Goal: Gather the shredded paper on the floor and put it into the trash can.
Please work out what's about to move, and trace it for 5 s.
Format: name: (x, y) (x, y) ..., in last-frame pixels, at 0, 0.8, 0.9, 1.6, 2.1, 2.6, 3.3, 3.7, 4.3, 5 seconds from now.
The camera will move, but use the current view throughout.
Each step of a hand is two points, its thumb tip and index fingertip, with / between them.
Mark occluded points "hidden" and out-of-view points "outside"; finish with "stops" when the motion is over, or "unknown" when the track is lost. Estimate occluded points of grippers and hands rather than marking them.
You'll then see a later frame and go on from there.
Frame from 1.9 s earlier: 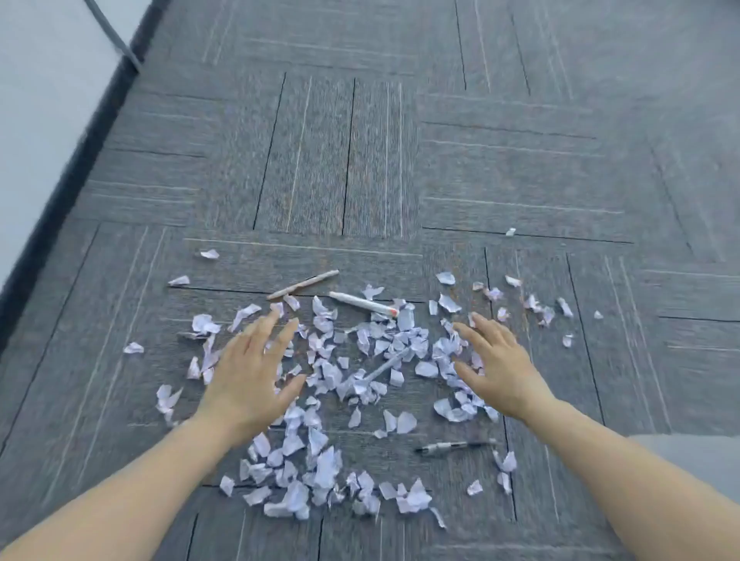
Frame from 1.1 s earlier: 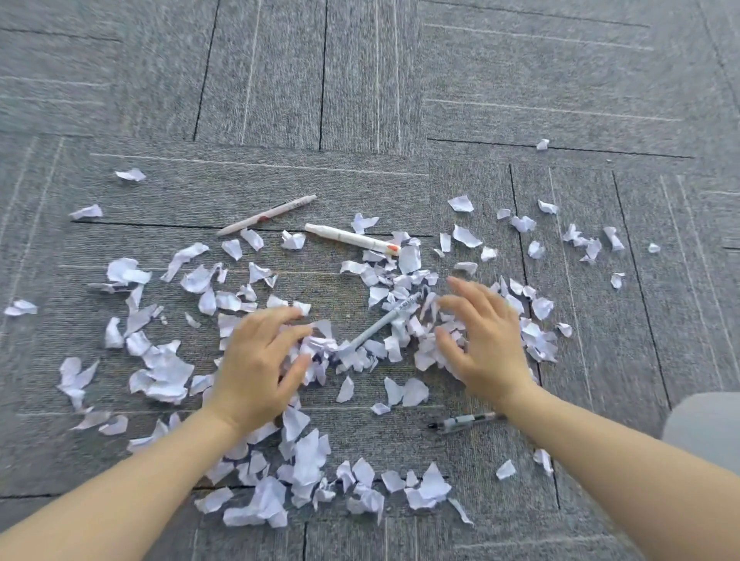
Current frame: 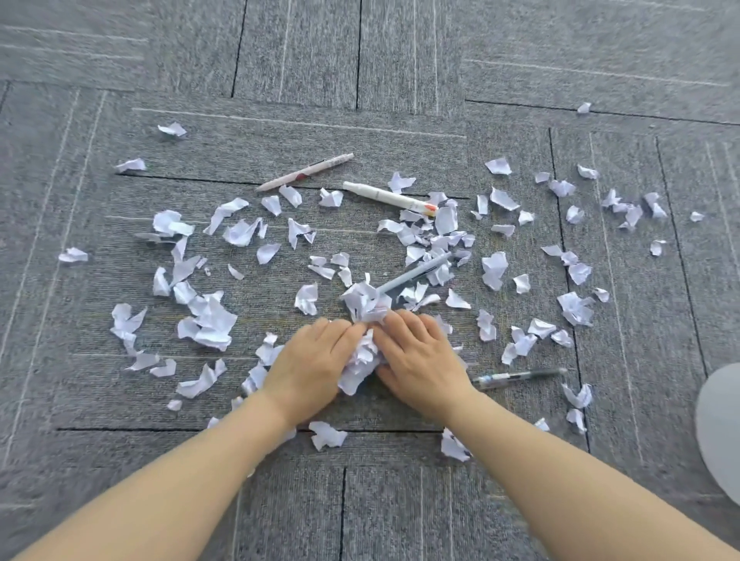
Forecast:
light blue pen: (413, 273) (413, 273) (413, 273) (413, 273) (413, 273) (413, 273) (406, 288) (412, 300) (374, 292) (374, 292)
handful of paper scraps: (362, 353) outside hidden outside hidden hidden hidden hidden hidden hidden
handful of paper scraps: (428, 241) (428, 241) (428, 241) (428, 241) (428, 241) (428, 241) (407, 321) (397, 324) (396, 336) (336, 356)
left hand: (340, 352)/(358, 323) outside outside outside (405, 247)/(407, 230) (338, 259)/(326, 214) (301, 276)/(309, 276) (371, 292)/(386, 262) (354, 353)/(353, 323) (299, 375)/(289, 347)
right hand: (378, 360)/(373, 324) outside unknown

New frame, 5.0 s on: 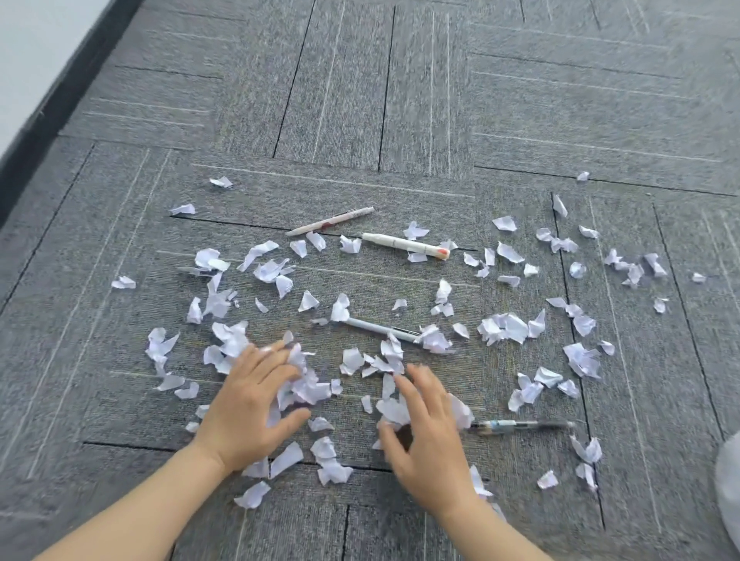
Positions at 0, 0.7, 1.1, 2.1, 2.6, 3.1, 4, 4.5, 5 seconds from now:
handful of paper scraps: (347, 391) (320, 410) (329, 369) hidden outside hidden hidden hidden hidden
left hand: (312, 405)/(303, 379) (323, 495)/(307, 394) (324, 377)/(315, 362) unknown
right hand: (379, 422)/(391, 372) (325, 461)/(327, 378) (356, 382)/(345, 367) unknown

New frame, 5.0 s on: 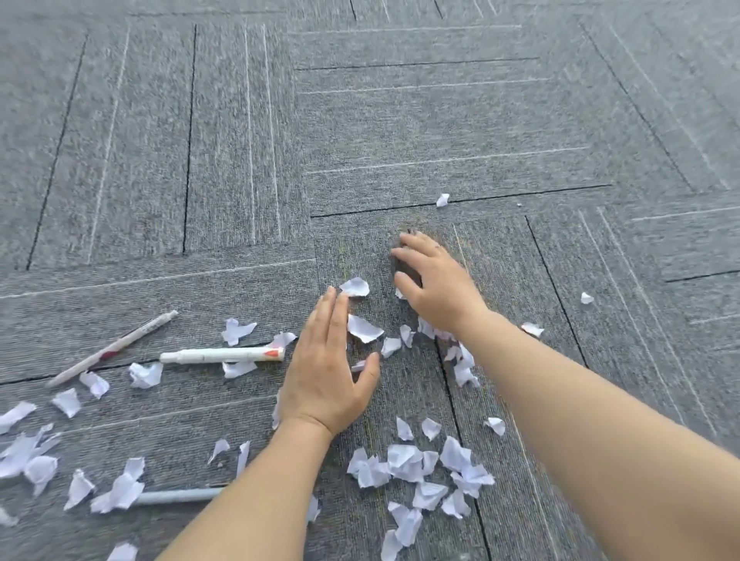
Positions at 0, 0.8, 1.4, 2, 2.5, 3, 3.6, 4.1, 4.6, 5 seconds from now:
handful of paper scraps: (416, 460) (416, 460) (416, 460) (416, 460) (416, 460) (429, 409) (437, 491) (422, 486) (414, 448) outside
left hand: (377, 351)/(342, 290) (375, 349)/(343, 291) (376, 351)/(345, 292) (375, 350)/(346, 295) (373, 351)/(348, 295) (385, 328)/(359, 274) (427, 530)/(426, 469) (431, 523)/(415, 418) (408, 448)/(406, 446) outside
right hand: (396, 273)/(391, 250) (443, 265)/(428, 263) (415, 267)/(420, 276) (538, 322)/(528, 319) (587, 298)/(589, 296) (461, 349)/(464, 318) (450, 492)/(441, 436) (424, 517)/(425, 424) (435, 444)/(425, 433) outside

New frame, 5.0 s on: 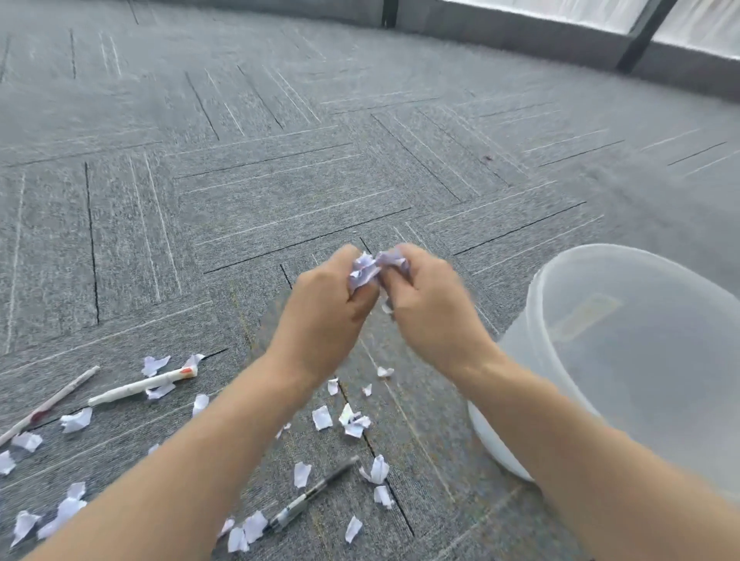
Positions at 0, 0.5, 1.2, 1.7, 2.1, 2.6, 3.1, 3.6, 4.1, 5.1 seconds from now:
black and clear pen: (312, 494) (318, 488) (326, 481) (193, 456) (71, 481) (62, 520) stops
handful of paper scraps: (376, 267) (637, 416) hidden hidden hidden hidden hidden hidden hidden hidden
handful of paper scraps: hidden hidden (238, 533) (238, 533) (238, 533) (251, 513) (259, 500) (272, 499) (298, 483) (306, 493)
left hand: (375, 269)/(362, 292) (671, 389)/(634, 342) (311, 487)/(301, 472) (178, 470)/(172, 468) (122, 498)/(120, 487) (199, 516)/(189, 488) outside/(157, 535) (228, 548)/(214, 503) (257, 544)/(248, 494) (306, 548)/(286, 482)
right hand: (377, 263)/(374, 286) (702, 354)/(689, 331) (345, 415)/(340, 416) (301, 419)/(280, 395) (195, 459)/(138, 446) (201, 438)/(183, 418) (272, 408)/(260, 378) (299, 447)/(278, 428) (332, 432)/(317, 409) (321, 494)/(292, 472)

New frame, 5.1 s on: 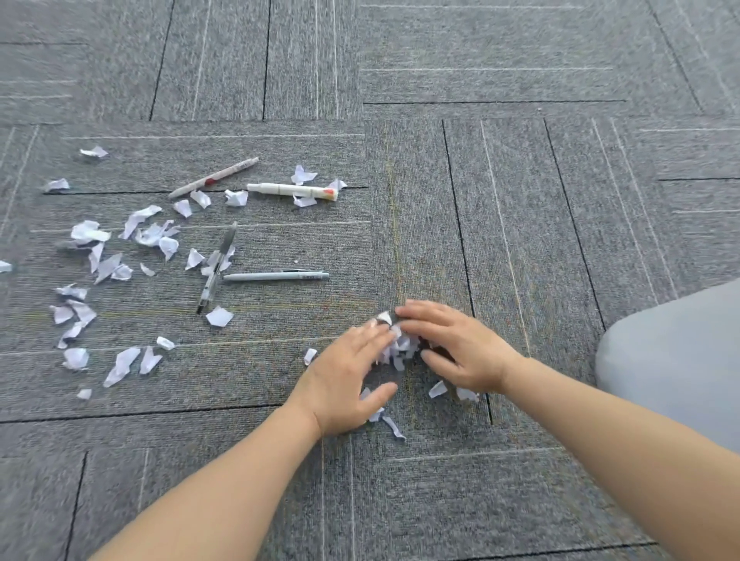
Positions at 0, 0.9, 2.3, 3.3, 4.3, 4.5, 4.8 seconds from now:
handful of paper scraps: (395, 345) (387, 328) outside hidden hidden hidden hidden
handful of paper scraps: (113, 264) (113, 264) (113, 264) (113, 264) (97, 284) (116, 277) (116, 277)
left hand: (398, 381)/(393, 324) (399, 325)/(380, 310) outside (96, 289)/(16, 271) (49, 260)/(27, 227) (62, 256)/(38, 223) (69, 256)/(42, 225)
right hand: (420, 348)/(397, 319) (398, 322)/(399, 314) outside (204, 224)/(195, 188) (96, 262)/(84, 246) (98, 179)/(69, 150) (102, 165)/(92, 171)

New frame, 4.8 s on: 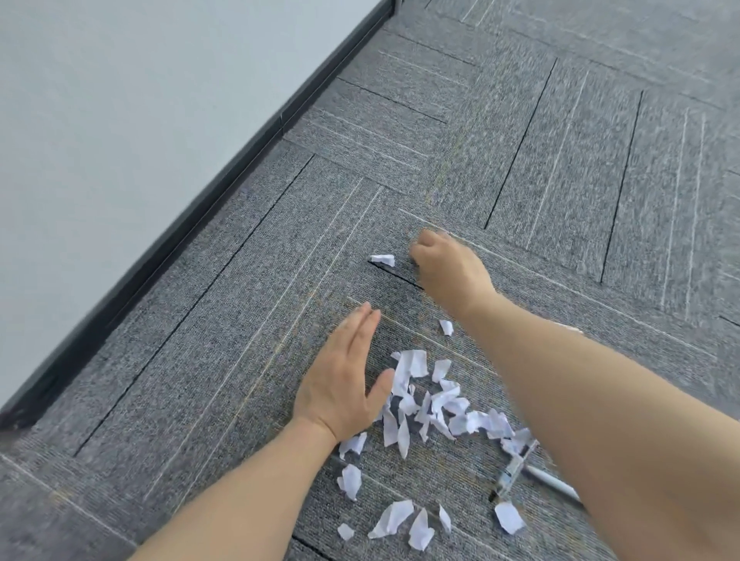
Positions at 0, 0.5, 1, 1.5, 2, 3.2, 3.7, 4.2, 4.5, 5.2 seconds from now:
black and clear pen: (512, 472) (512, 472) (512, 472) (513, 462) (482, 506) (568, 527) (568, 527) (568, 527) (568, 527) hidden
handful of paper scraps: (422, 405) (409, 401) (427, 425) (446, 439) (446, 438) (417, 487) (393, 488) (423, 437) (638, 434) hidden
left hand: (394, 363)/(375, 309) (393, 310)/(385, 258) (413, 372)/(428, 374) (452, 407)/(449, 342) (453, 470)/(456, 423) (413, 473)/(422, 424) (408, 531)/(397, 443) (431, 453)/(418, 432) (644, 458)/(571, 424) unknown
right hand: (436, 262)/(420, 260) (427, 351)/(414, 313) (470, 419)/(476, 378) (508, 448)/(526, 413) (491, 438)/(470, 408) (430, 457)/(423, 406) (401, 501)/(404, 460) (436, 442)/(440, 437) (615, 424)/(639, 466) unknown

